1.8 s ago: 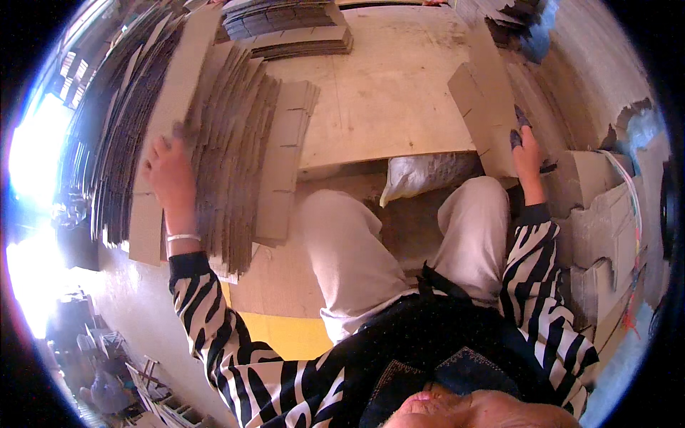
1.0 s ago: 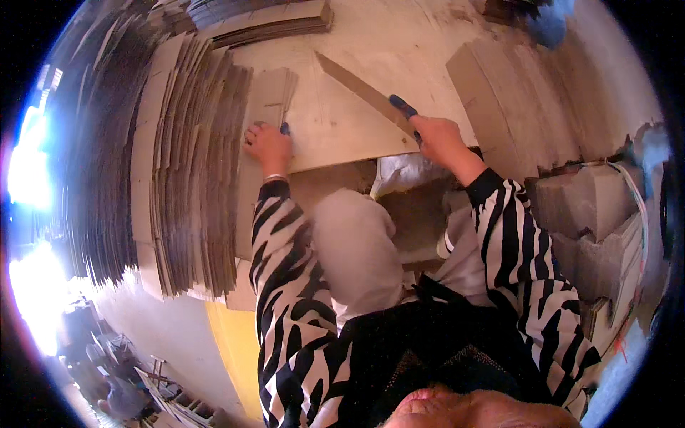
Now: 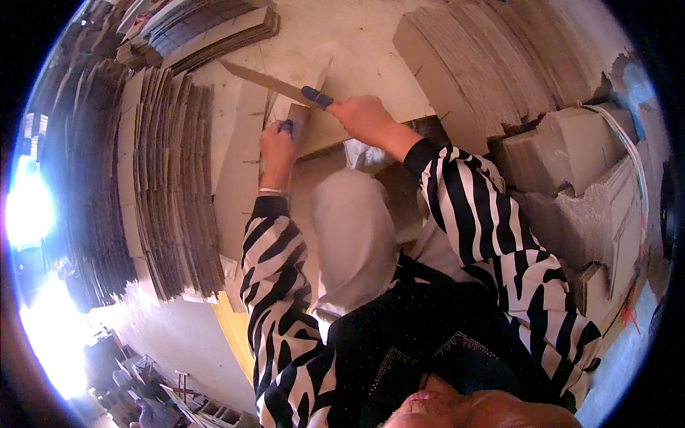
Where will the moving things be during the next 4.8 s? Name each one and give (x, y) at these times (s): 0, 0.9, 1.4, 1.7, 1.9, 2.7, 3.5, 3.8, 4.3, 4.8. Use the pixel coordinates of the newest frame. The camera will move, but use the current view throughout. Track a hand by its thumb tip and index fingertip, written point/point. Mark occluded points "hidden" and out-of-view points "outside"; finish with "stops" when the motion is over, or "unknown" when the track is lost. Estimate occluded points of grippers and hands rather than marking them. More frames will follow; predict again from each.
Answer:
short slotted cardboard strip: (284, 89) (277, 90) (270, 91) (268, 99) (275, 91) (280, 94) (275, 68) (275, 68) (312, 53) (319, 51)
long slotted cardboard strip: (287, 144) (317, 140) (310, 142) (305, 143) (310, 140) (310, 140) (292, 129) (292, 129) (292, 155) (312, 140)
long slotted cardboard strip: (238, 160) (238, 160) (243, 151) (246, 151) (254, 147) (268, 144) (278, 123) (278, 123) (263, 139) (265, 117)
short slotted cardboard strip: hidden hidden hidden hidden hidden (423, 78) (423, 78) (445, 74) (268, 106) (286, 117)
left hand: (288, 127)/(290, 127) (316, 122)/(317, 118) (260, 139)/(253, 130) (245, 131)/(245, 125) (259, 123)/(259, 117) (260, 120)/(260, 112) (244, 186)/(248, 168) (271, 152)/(269, 140) (269, 142)/(263, 136) (261, 137)/(258, 133)
right hand: (345, 119)/(333, 111) (361, 116)/(349, 105) (354, 115)/(339, 104) (341, 124)/(325, 115) (343, 122)/(328, 114) (355, 116)/(339, 107) (427, 76)/(430, 54) (486, 110)/(487, 91) (327, 104)/(325, 86) (344, 117)/(326, 108)

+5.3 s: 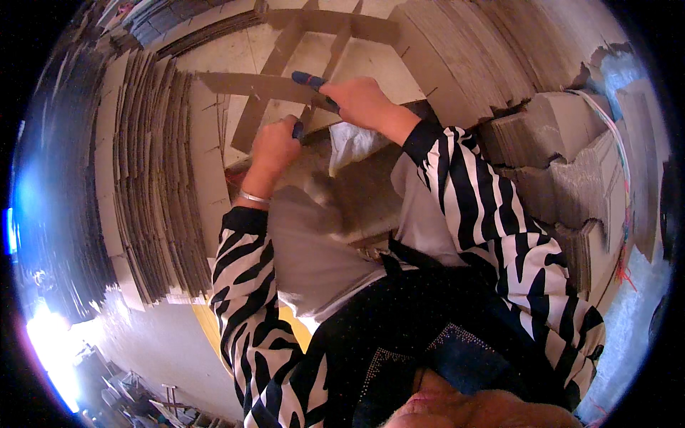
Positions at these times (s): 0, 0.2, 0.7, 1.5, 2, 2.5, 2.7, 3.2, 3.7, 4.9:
short slotted cardboard strip: (333, 22) (351, 25) (367, 21) (313, 46) hidden hidden hidden hidden hidden (331, 18)
long slotted cardboard strip: (307, 116) (311, 114) (326, 112) (292, 130) (314, 106) (317, 111) (317, 108) (317, 112) (317, 111) (359, 96)
long slotted cardboard strip: (255, 109) (259, 108) (274, 88) (247, 109) (265, 91) (268, 90) (267, 87) (267, 91) (267, 93) (341, 99)
short slotted cardboard strip: (270, 88) (277, 91) (292, 102) (281, 150) (292, 142) (297, 134) (295, 130) (297, 133) (291, 135) (356, 160)
short slotted cardboard strip: hidden hidden hidden (376, 32) (360, 1) (314, 56) (310, 58) (310, 65) (308, 71) (330, 71)
short slotted cardboard strip: hidden hidden hidden hidden (328, 25) (346, 21) (346, 21) (346, 21) (346, 21) (356, 20)
left hand: (291, 135)/(293, 126) (291, 135)/(294, 126) (267, 99)/(266, 82) (257, 106)/(249, 103) (254, 112)/(250, 110) (256, 107)/(252, 105) (256, 105)/(252, 104) (255, 105)/(252, 105) (255, 106)/(252, 103) (336, 109)/(318, 94)
right hand: (342, 106)/(324, 97) (345, 112)/(327, 105) (342, 121)/(329, 115) (441, 54)/(443, 40) (388, 36)/(391, 28) (378, 73)/(363, 59) (368, 82)/(352, 68) (370, 85)/(357, 75) (358, 94)/(349, 84) (368, 45)/(374, 39)

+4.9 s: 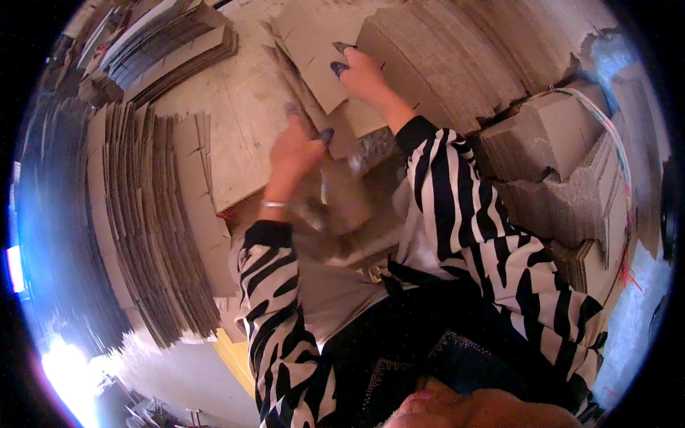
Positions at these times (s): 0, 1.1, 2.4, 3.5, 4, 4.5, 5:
short slotted cardboard strip: (314, 53) (281, 41) (242, 120) (225, 124) (239, 119) (228, 103) (242, 116)
long slotted cardboard strip: hidden (198, 198) (267, 156) (275, 164) (282, 163) (276, 164) (276, 163)
long slotted cardboard strip: hidden hidden (212, 194) (224, 178) (234, 169) (248, 170) (236, 167)
left hand: (315, 138)/(295, 124) (126, 263)/(118, 258) (265, 153)/(262, 152) (218, 152)/(213, 148) (218, 140)/(219, 142) (226, 153)/(225, 152) (215, 135)/(217, 136)
right hand: (339, 65)/(346, 56) (342, 58)/(346, 51) (311, 128)/(299, 125) (308, 127)/(292, 122) (311, 128)/(296, 124) (305, 127)/(290, 124) (319, 121)/(302, 116)

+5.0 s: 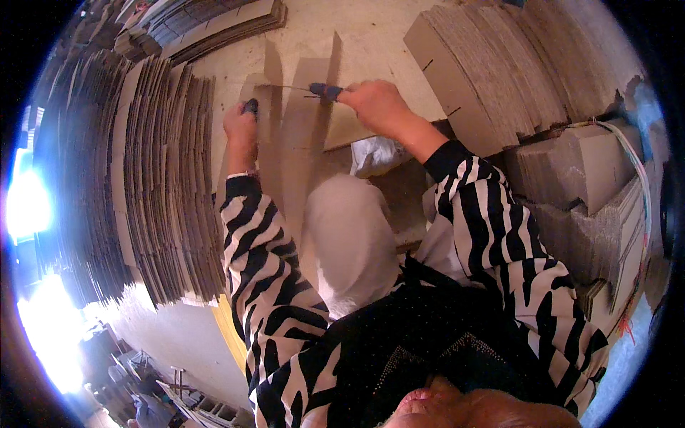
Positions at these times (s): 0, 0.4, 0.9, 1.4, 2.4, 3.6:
short slotted cardboard strip: (284, 88) (329, 60) (340, 49) (355, 55) (372, 34) (359, 34)
long slotted cardboard strip: (310, 139) (340, 127) (333, 138) (332, 144) (331, 137) (338, 133)
long slotted cardboard strip: (268, 139) (316, 125) (290, 125) (285, 133) (283, 118) (292, 132)
short slotted cardboard strip: hidden (445, 85) (445, 85) (445, 85) (297, 109) (300, 111)
left hand: (252, 103)/(254, 105) (289, 140)/(280, 123) (242, 151)/(231, 136) (266, 192)/(247, 178) (274, 138)/(270, 128) (326, 154)/(326, 145)
right hand: (360, 106)/(343, 98) (385, 86)/(372, 75) (399, 74)/(388, 61) (482, 114)/(488, 86) (367, 125)/(352, 116) (376, 139)/(365, 134)

